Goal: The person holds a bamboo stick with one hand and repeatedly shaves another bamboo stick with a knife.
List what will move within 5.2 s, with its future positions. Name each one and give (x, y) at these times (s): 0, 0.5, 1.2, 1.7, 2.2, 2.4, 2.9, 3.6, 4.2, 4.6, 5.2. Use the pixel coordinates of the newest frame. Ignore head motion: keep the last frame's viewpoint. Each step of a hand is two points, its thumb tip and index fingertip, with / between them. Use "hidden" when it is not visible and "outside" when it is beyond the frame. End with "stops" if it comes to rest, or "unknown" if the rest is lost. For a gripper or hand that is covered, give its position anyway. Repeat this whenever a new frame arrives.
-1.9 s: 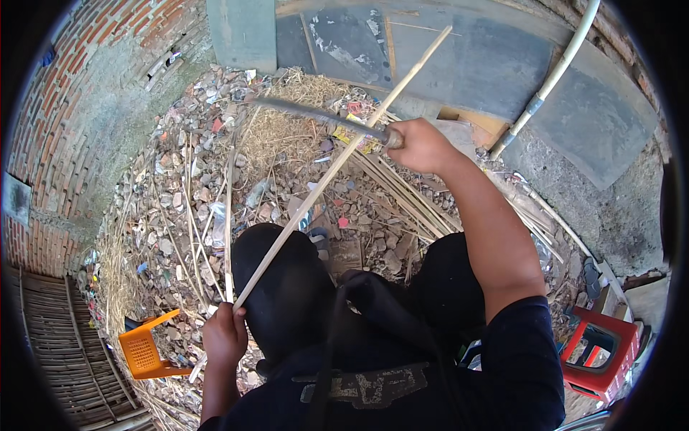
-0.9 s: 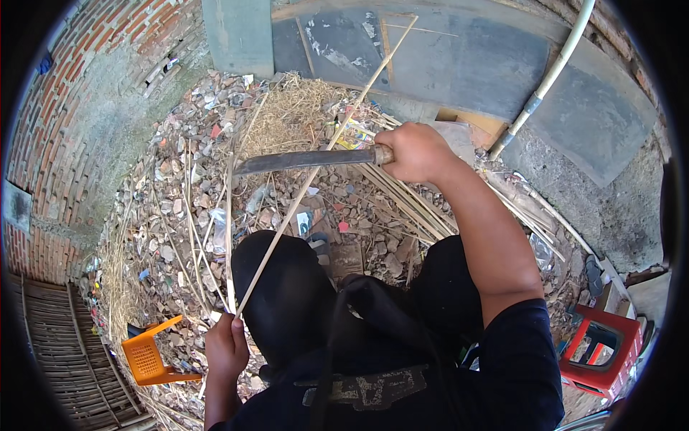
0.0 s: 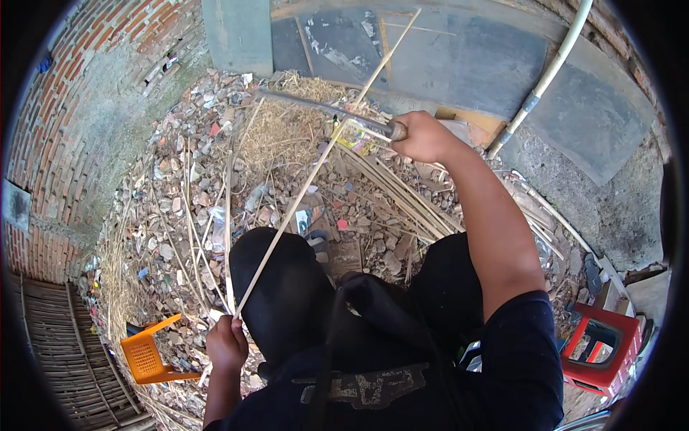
machete with wooden handle: (332, 110) (335, 110) (358, 98) (352, 99) (345, 112) (391, 76) (352, 102) (312, 143) (326, 122) (323, 113) (279, 193)
long thin bamboo strip: (313, 175) (316, 177) (330, 177) (330, 179) (331, 176) (335, 182) (320, 176) (332, 182) (324, 184) (317, 181) (306, 188)
left hand: (235, 319)/(233, 327) (233, 321)/(230, 329) (234, 318)/(229, 325) (232, 319)/(228, 326) (233, 319)/(228, 325) (232, 318)/(227, 324) (239, 324)/(240, 335) (247, 323)/(245, 330) stops
right hand: (395, 150)/(394, 142) (400, 145)/(397, 135) (409, 139)/(407, 129) (412, 137)/(409, 126) (416, 136)/(411, 125) (426, 129)/(423, 121) (414, 136)/(411, 125) (388, 156)/(385, 146) (386, 155)/(385, 146) (378, 155)/(375, 148) (354, 186)/(353, 178)

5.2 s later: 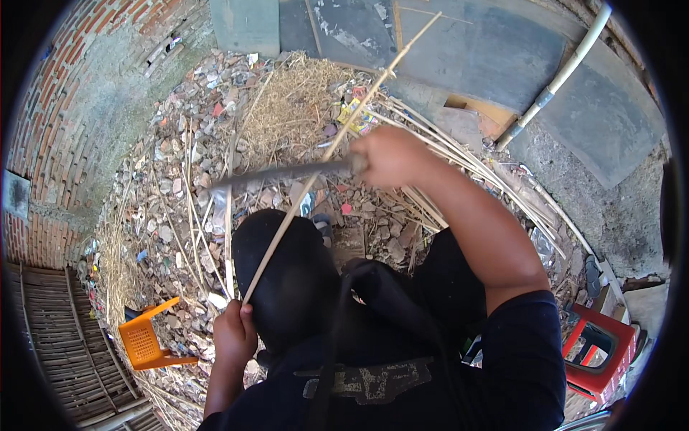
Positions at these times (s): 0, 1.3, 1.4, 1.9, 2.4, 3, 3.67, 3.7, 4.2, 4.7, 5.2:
machete with wooden handle: (291, 172) (299, 129) (290, 152) (294, 155) (328, 114) (314, 123) (326, 101) (326, 100) (311, 135) (324, 126) (349, 88)
long thin bamboo strip: (319, 169) (310, 154) (305, 162) (314, 163) (322, 156) (319, 153) (323, 140) (322, 141) (314, 152) (321, 148) (328, 152)
right hand: (370, 170)/(369, 162) (373, 160)/(373, 151) (370, 170)/(369, 160) (379, 160)/(381, 150) (395, 145)/(394, 138) (395, 141)/(392, 131) (397, 138)/(399, 118) (398, 138)/(400, 118) (398, 146)/(402, 135) (404, 142)/(404, 134) (403, 135)/(404, 127)

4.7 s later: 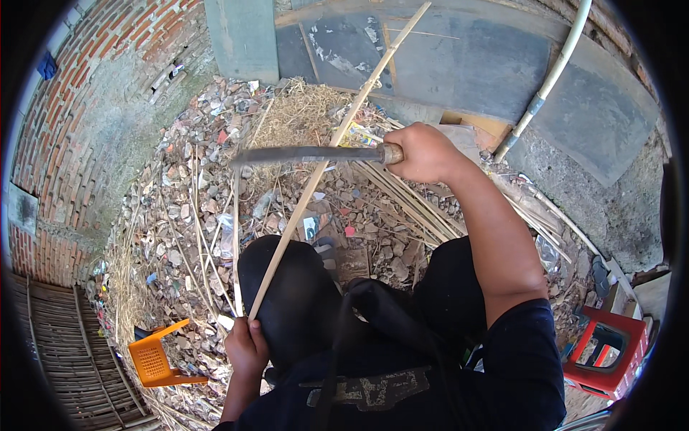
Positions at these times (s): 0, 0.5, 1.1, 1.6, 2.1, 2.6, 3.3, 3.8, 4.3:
machete with wooden handle: (318, 154) (339, 115) (341, 122) (314, 154) (328, 129) (329, 130) (370, 93) (369, 95) (350, 110)
long thin bamboo strip: (318, 175) (325, 177) (332, 179) (320, 185) (317, 175) (328, 183) (329, 173) (328, 174) (320, 172)
left hand: (255, 320)/(251, 325) (248, 328)/(247, 335) (244, 325)/(241, 338) (243, 325)/(242, 339) (246, 323)/(245, 337) (241, 323)/(240, 337) stops
right hand: (394, 164)/(395, 156) (394, 158)/(395, 149) (402, 155)/(401, 146) (387, 171)/(388, 161) (395, 158)/(391, 149) (399, 156)/(397, 147) (415, 143)/(412, 133) (417, 141)/(416, 133) (401, 151)/(402, 143)

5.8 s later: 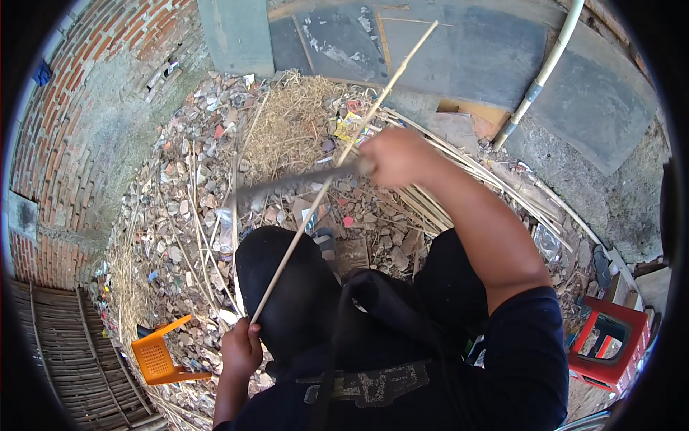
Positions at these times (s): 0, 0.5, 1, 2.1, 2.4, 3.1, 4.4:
machete with wooden handle: (301, 180) (337, 119) (355, 111) (335, 142) (357, 99) (404, 70) (319, 158)
long thin bamboo strip: (327, 183) (329, 175) (334, 177) (334, 180) (335, 180) (340, 182) (337, 201)
left hand: (255, 321)/(252, 332) (255, 319)/(252, 331) (249, 325)/(249, 335) (239, 338)/(240, 352) (237, 339)/(239, 350) (236, 336)/(236, 347) (247, 331)/(231, 323)
right hand: (386, 164)/(382, 157) (395, 151)/(389, 143) (413, 142)/(408, 135) (415, 141)/(414, 133) (425, 131)/(423, 124) (445, 121)/(442, 110) (389, 168)/(389, 157)

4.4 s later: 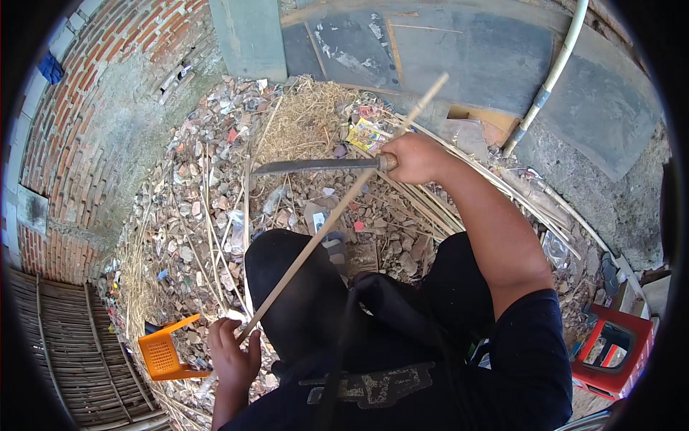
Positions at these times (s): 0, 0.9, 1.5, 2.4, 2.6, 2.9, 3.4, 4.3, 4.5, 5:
machete with wooden handle: (325, 164) (365, 35) (341, 87) (311, 158) (305, 173) (289, 217) (290, 195) (276, 215) (282, 168) (281, 182)
long thin bamboo strip: (342, 206) (335, 154) (325, 130) (283, 143) (288, 150) (331, 165) (314, 173) (297, 177) (297, 180) (297, 192)
left hand: (254, 332)/(238, 324) (253, 330)/(248, 336) (265, 288)/(251, 271) (253, 325)/(258, 334) (260, 315)/(263, 324) (267, 313)/(265, 321) (269, 313)/(266, 313) (268, 315)/(265, 317) (266, 312)/(264, 315) (262, 327)/(262, 328)
right hand: (393, 173)/(393, 162) (431, 101)/(435, 85) (413, 125)/(411, 105) (394, 164)/(390, 150) (388, 171)/(385, 158) (366, 199)/(367, 190) (366, 198)/(365, 188) (353, 208)/(351, 195) (357, 184)/(357, 173) (358, 191)/(357, 182)

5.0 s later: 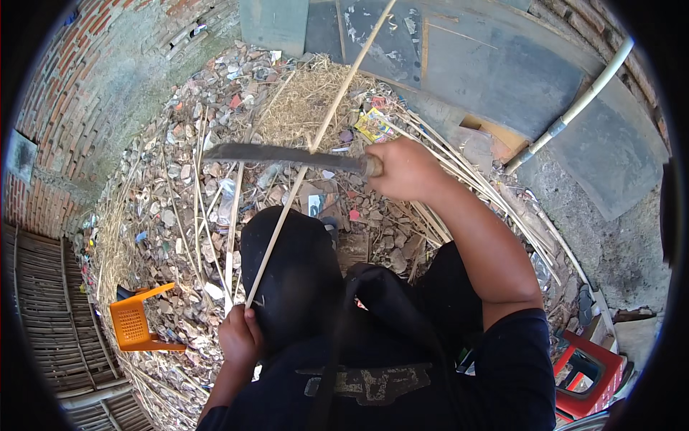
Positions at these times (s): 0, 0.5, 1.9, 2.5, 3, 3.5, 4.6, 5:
machete with wooden handle: (293, 156) (286, 195) (341, 114) (352, 111) (324, 163) (365, 106) (342, 140) (344, 119)
long thin bamboo strip: (304, 170) (325, 167) (340, 163) (354, 168) (353, 151) (346, 152) (357, 164) (341, 152)
left hand: (248, 309)/(246, 310) (246, 320)/(245, 319) (244, 314)/(242, 315) (240, 312)/(235, 315) (238, 312)/(236, 314) (235, 306)/(234, 310) (223, 303)/(227, 298) (234, 303)/(238, 316)
right hand: (374, 180)/(373, 170) (375, 191)/(374, 177) (411, 156)/(409, 146) (425, 147)/(425, 138) (412, 158)/(409, 146) (426, 140)/(425, 129) (421, 159)/(418, 148) (412, 159)/(411, 151)

